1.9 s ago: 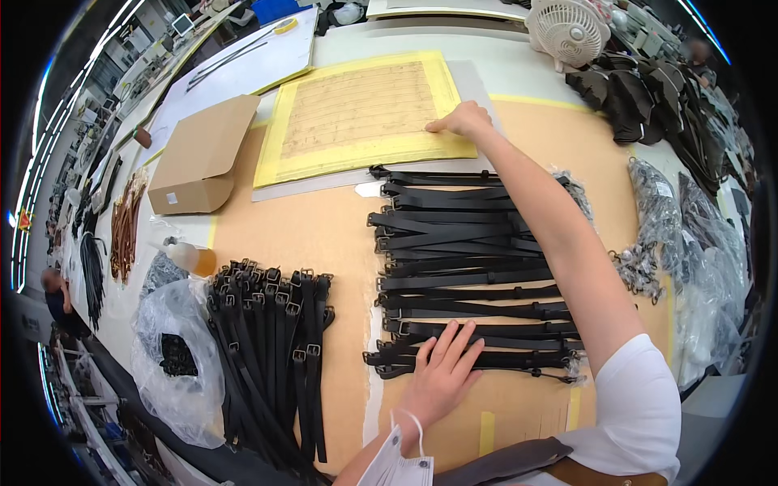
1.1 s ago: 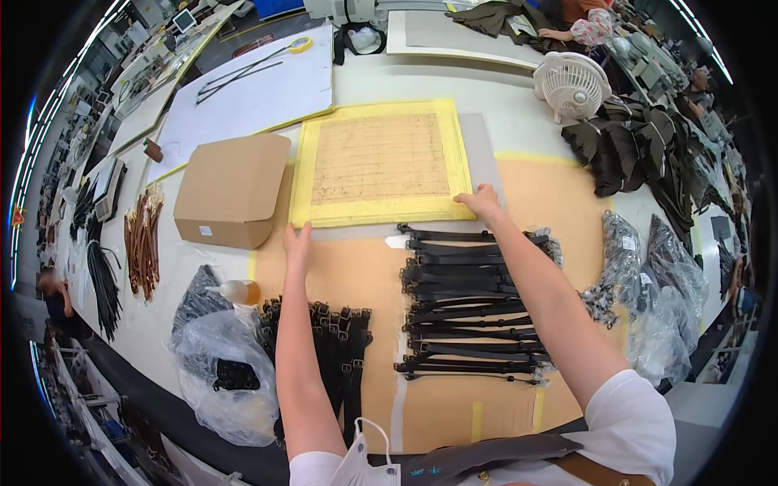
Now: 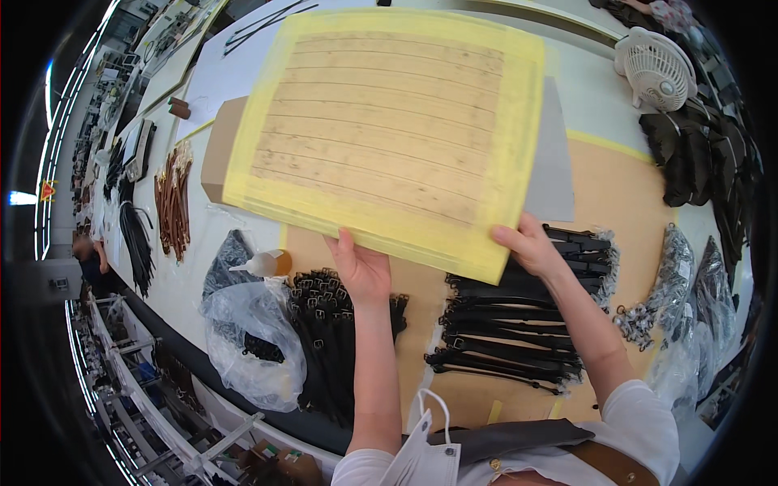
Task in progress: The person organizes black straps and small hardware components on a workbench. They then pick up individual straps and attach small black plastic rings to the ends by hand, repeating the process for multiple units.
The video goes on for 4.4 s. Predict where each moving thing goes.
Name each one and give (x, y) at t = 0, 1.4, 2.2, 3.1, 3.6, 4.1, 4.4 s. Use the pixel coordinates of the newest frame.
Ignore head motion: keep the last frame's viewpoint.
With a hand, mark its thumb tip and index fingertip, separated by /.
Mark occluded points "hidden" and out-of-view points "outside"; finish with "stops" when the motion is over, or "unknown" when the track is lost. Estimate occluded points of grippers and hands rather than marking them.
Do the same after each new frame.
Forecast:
yellow-edged template board: (383, 131) (262, 228) stops
large grey sheet: (553, 158) (497, 128) (491, 203) (274, 161) (280, 159) stops
bundle of black straps with wrapped clasps: (517, 316) (517, 316) (517, 316) (517, 316) (517, 316) (521, 307) (533, 305)
left hand: (348, 231)/(328, 205) (413, 197)/(420, 194) (423, 201)/(419, 179) (281, 211)/(246, 222) (384, 245)/(339, 218) (514, 362)/(525, 318) (525, 320)/(536, 266)
right hand: (494, 228)/(479, 214) (628, 135)/(611, 136) (583, 302)/(577, 287) (339, 162)/(346, 161) (442, 163)/(453, 155) (535, 302)/(549, 248) (529, 348)/(541, 281)

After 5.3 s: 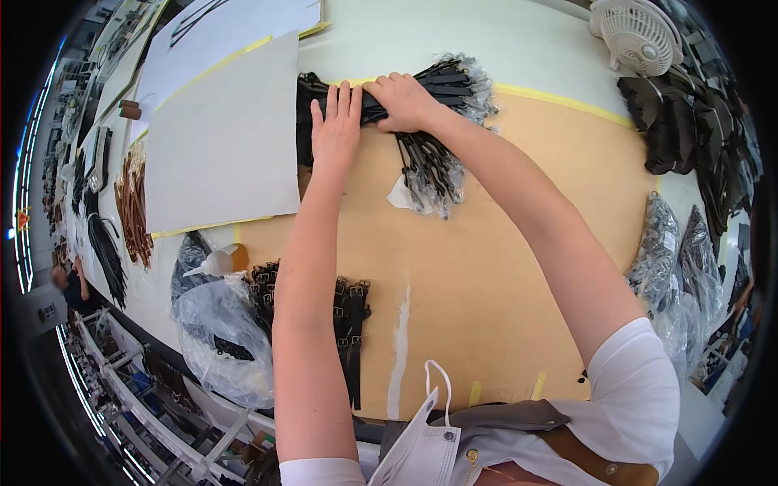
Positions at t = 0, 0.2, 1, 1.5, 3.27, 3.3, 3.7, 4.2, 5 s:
bundle of black buckled straps: (340, 322) (340, 322) (340, 322) (340, 322) (353, 335) (353, 335) (362, 328) (370, 315) (379, 311)
left hand: (348, 122)/(355, 87) (355, 138)/(359, 99) (422, 154)/(398, 125) (299, 357)/(295, 352) (308, 349)/(292, 334) (305, 348)/(289, 333) (295, 337)/(282, 318) (283, 340)/(266, 318) (378, 366)/(388, 328)
right hand: (382, 123)/(368, 87) (381, 121)/(366, 79) (443, 173)/(449, 135) (425, 294)/(420, 272) (373, 375)/(352, 359) (369, 379)/(349, 365) (360, 384)/(350, 376) (378, 378)/(372, 373) (360, 289)/(385, 250)

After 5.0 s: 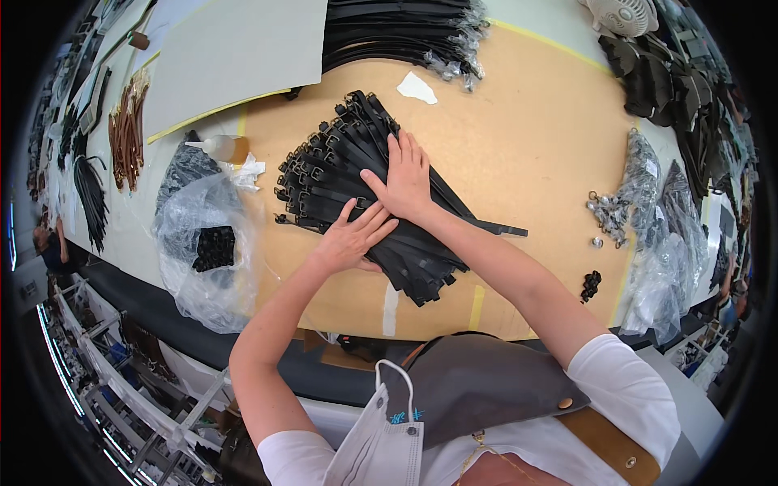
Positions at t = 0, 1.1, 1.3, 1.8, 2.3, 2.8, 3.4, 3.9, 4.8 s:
bundle of black buckled straps: (383, 200) (427, 181) (441, 211) (459, 224) (469, 211) (482, 209) (492, 219) stops
left hand: (378, 271)/(392, 220) (466, 223)/(454, 183) (474, 254)/(465, 220) (477, 271)/(474, 239) (475, 263)/(476, 225) (478, 260)/(484, 227) (476, 219)/(475, 206) (475, 212)/(471, 198) (475, 278)/(482, 268)
right hand: (367, 172)/(394, 134) (408, 168)/(396, 144) (423, 206)/(411, 183) (443, 217)/(437, 194) (482, 186)/(480, 163) (580, 216)/(579, 205) (526, 321)/(524, 314) (578, 284)/(593, 275) (654, 265)/(658, 266)

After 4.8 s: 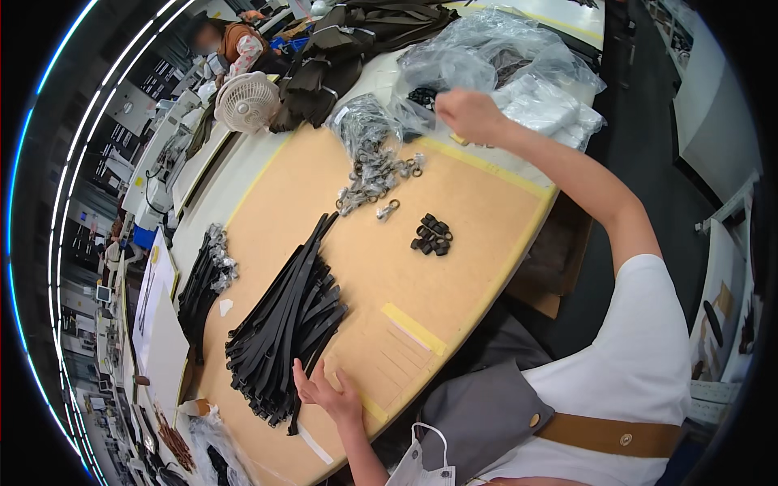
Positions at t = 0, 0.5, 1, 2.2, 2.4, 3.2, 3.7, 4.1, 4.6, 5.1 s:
handful of black plastic rings: (423, 98) (423, 98) (411, 117) (421, 222) (422, 236) (441, 242) stops
bunch of wrapped metal clasps: (365, 136) (365, 136) (365, 136) (365, 136) (365, 136) (360, 138) (363, 145) (376, 173) (390, 203) (404, 202)
left hand: (336, 373)/(319, 363) (334, 377)/(318, 368) (337, 381)/(321, 371) (336, 375)/(320, 364) (336, 374)/(320, 364) (361, 199)/(336, 196) (372, 196)/(352, 193) (365, 193)/(337, 189) (373, 202)/(358, 196) (393, 214)/(373, 200)
right hand: (438, 118)/(444, 110) (431, 111)/(434, 110) (398, 127)/(404, 109) (409, 224)/(412, 219) (413, 241)/(415, 236) (342, 153)/(341, 124) (346, 152)/(345, 129) (360, 170)/(361, 159) (393, 178)/(383, 164) (383, 177)/(377, 162)

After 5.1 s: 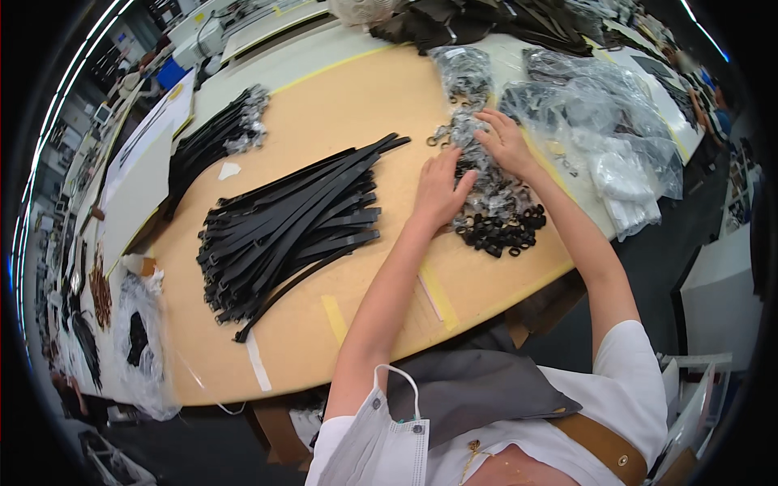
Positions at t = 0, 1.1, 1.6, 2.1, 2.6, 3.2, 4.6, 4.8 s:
bunch of wrapped metal clasps: (484, 170) (455, 192) stops
small bunch of black straps: (340, 170) (325, 173) (288, 161) (235, 172) (217, 256) (335, 319) (304, 275) (301, 260)
left hand: (472, 174)/(458, 150) (311, 218)/(282, 190) (307, 203)/(245, 176) (275, 180)/(268, 163) (285, 283)/(292, 233) (334, 331)/(308, 299) (283, 295)/(282, 277) (277, 284)/(278, 269)
right hand: (477, 136)/(477, 120) (377, 157)/(355, 142) (325, 111)/(327, 111) (192, 135)/(197, 121) (161, 94)/(140, 87) (429, 286)/(411, 268) (289, 251)/(268, 223) (285, 237)/(266, 207)

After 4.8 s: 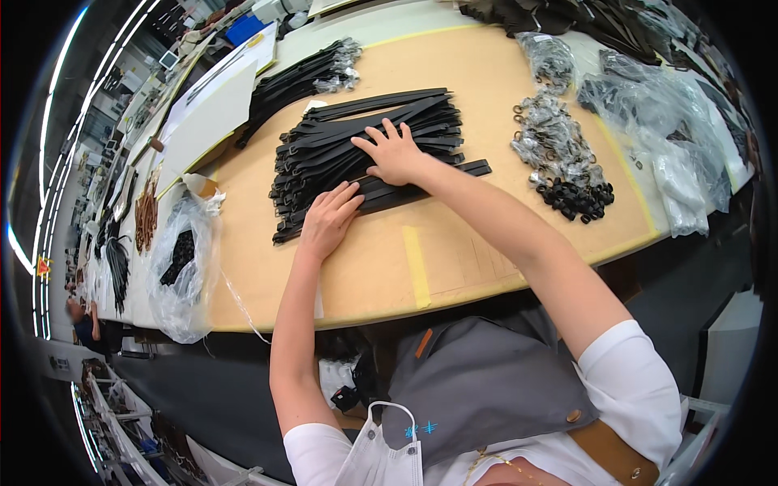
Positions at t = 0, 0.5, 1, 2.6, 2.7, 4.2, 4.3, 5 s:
black buckled strap: hidden (378, 267) (387, 257) (401, 241) stops
black buckled strap: hidden (409, 215) (386, 217) stops
small black plastic ring: hidden hidden hidden (570, 194) (572, 199) (515, 212) stops
left hand: (355, 212)/(360, 196) (360, 265)/(372, 248) (364, 259)/(376, 238) (463, 230)/(462, 218) stops
right hand: (370, 171)/(356, 139) (501, 187)/(496, 173) (444, 220)/(442, 214) (559, 193)/(574, 163) (571, 189)/(583, 164) (523, 213)/(519, 205) (524, 211)/(519, 203) (514, 212)/(516, 205)

